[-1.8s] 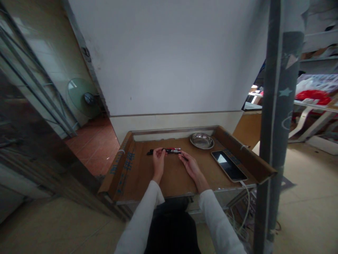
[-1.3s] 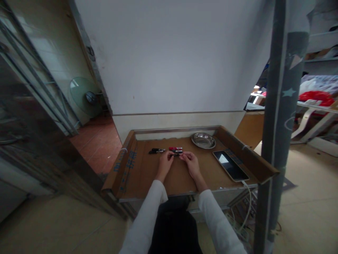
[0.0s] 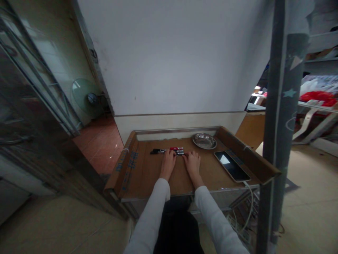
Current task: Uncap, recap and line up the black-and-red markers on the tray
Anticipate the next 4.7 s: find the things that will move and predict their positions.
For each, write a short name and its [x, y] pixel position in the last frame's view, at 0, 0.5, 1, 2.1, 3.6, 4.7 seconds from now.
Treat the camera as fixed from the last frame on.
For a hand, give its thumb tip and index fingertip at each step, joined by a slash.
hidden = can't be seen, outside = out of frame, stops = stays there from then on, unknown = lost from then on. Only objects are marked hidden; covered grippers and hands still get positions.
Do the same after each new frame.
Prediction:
black marker: [157, 152] [158, 153] [157, 155] [182, 154] [177, 157] [178, 157]
left hand: [175, 156]/[176, 155] [158, 156]/[158, 152] [156, 157]/[155, 155] [181, 157]/[183, 150] [173, 159]/[177, 158] [176, 160]/[179, 159]
right hand: [185, 155]/[186, 155] [185, 155]/[184, 155] [185, 156]/[183, 155] [185, 155]/[182, 154] [180, 162]/[178, 158] [185, 159]/[182, 156]

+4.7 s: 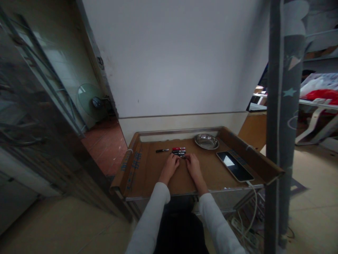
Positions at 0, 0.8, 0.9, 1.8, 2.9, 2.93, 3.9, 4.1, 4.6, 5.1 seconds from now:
black marker: [162, 150] [162, 150] [162, 150] [161, 155] [179, 154] [178, 154] [178, 161] stops
left hand: [178, 160]/[181, 159] [176, 159]/[177, 159] [175, 157]/[176, 157] [161, 157]/[161, 156] [174, 153]/[172, 150] [174, 153]/[171, 150] [176, 164]/[178, 159] [176, 165]/[179, 162] [178, 163]/[179, 163] [163, 157]/[164, 155]
right hand: [188, 160]/[185, 156] [186, 158]/[184, 156] [186, 157]/[184, 155] [188, 155]/[185, 156] [186, 156]/[184, 154] [186, 156]/[184, 154] [179, 164]/[178, 161] [182, 165]/[181, 163] [185, 162]/[182, 163] [195, 159]/[193, 157]

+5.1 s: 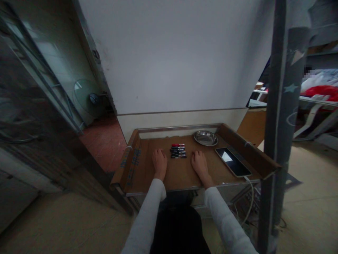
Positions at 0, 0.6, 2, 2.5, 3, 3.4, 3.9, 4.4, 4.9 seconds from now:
black marker: [178, 157] [178, 157] [179, 155] [179, 155] [179, 158] [178, 156] [163, 150] [160, 150] [160, 150]
left hand: [162, 154]/[163, 152] [161, 155]/[162, 152] [178, 155]/[178, 154] [178, 155]/[179, 154] [181, 159]/[180, 156] [179, 156]/[179, 155] [167, 151]/[169, 149] [175, 155]/[177, 154] [178, 156]/[179, 157]
right hand: [194, 155]/[192, 154] [194, 156]/[193, 153] [185, 153]/[183, 153] [182, 155]/[180, 154] [190, 153]/[189, 152] [187, 154]/[185, 153] [187, 156]/[182, 154] [187, 156]/[186, 154] [182, 156]/[181, 156]

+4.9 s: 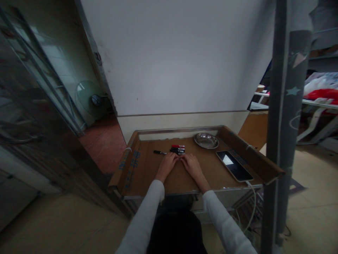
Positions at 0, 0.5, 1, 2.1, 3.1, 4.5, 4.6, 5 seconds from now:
black marker: [178, 155] [178, 154] [176, 158] [160, 155] stops
left hand: [178, 159]/[179, 159] [178, 160]/[180, 155] [178, 159]/[179, 157] [163, 156]/[164, 153] [167, 167]/[169, 166] [177, 156]/[180, 154] [176, 156]/[180, 153] [179, 158]/[179, 155]
right hand: [182, 159]/[181, 159] [189, 156]/[188, 155] [188, 158]/[187, 158] [185, 158]/[182, 154] [184, 158]/[182, 154] [182, 158]/[180, 157] [182, 158]/[180, 157] [191, 156]/[189, 156]

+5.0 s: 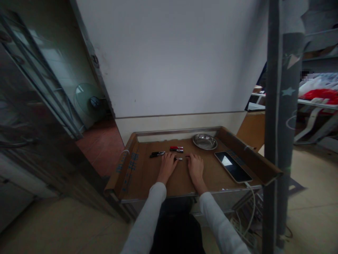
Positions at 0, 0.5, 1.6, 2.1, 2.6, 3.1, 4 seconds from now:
black marker: [176, 159] [172, 158] [158, 156] stops
black marker: [176, 150] [176, 150] [176, 150] [176, 150] [176, 150] [177, 150] [173, 157]
left hand: [177, 160]/[177, 156] [175, 158]/[177, 156] [173, 155]/[175, 152] [175, 156]/[177, 157] [177, 156]/[180, 157] [175, 155]/[179, 149] [174, 159]/[176, 156]
right hand: [189, 158]/[188, 157] [181, 161]/[178, 150] [185, 157]/[185, 155] [184, 157]/[183, 157] [184, 156]/[183, 156] [185, 158]/[184, 158] [183, 159]/[179, 150]

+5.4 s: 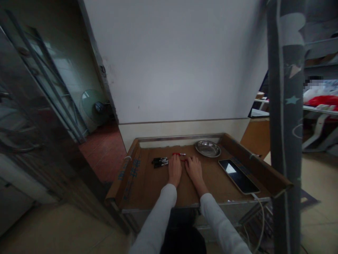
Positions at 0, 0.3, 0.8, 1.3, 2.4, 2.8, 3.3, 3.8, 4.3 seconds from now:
red marker: [179, 154] [179, 154] [179, 154] [179, 154] [179, 154] [181, 160] [181, 166] [161, 169] [160, 169]
left hand: [176, 160]/[179, 155] [176, 160]/[178, 156] [178, 161]/[179, 159] [179, 161]/[183, 159] [179, 162]/[185, 155] [184, 160]/[184, 157] [181, 168]/[183, 167] [166, 169]/[167, 166] [174, 171]/[178, 170]
right hand: [188, 161]/[187, 160] [187, 161]/[188, 161] [187, 161]/[187, 161] [187, 162]/[187, 162] [189, 163]/[186, 162] [191, 166]/[188, 166] [189, 168]/[185, 166] stops

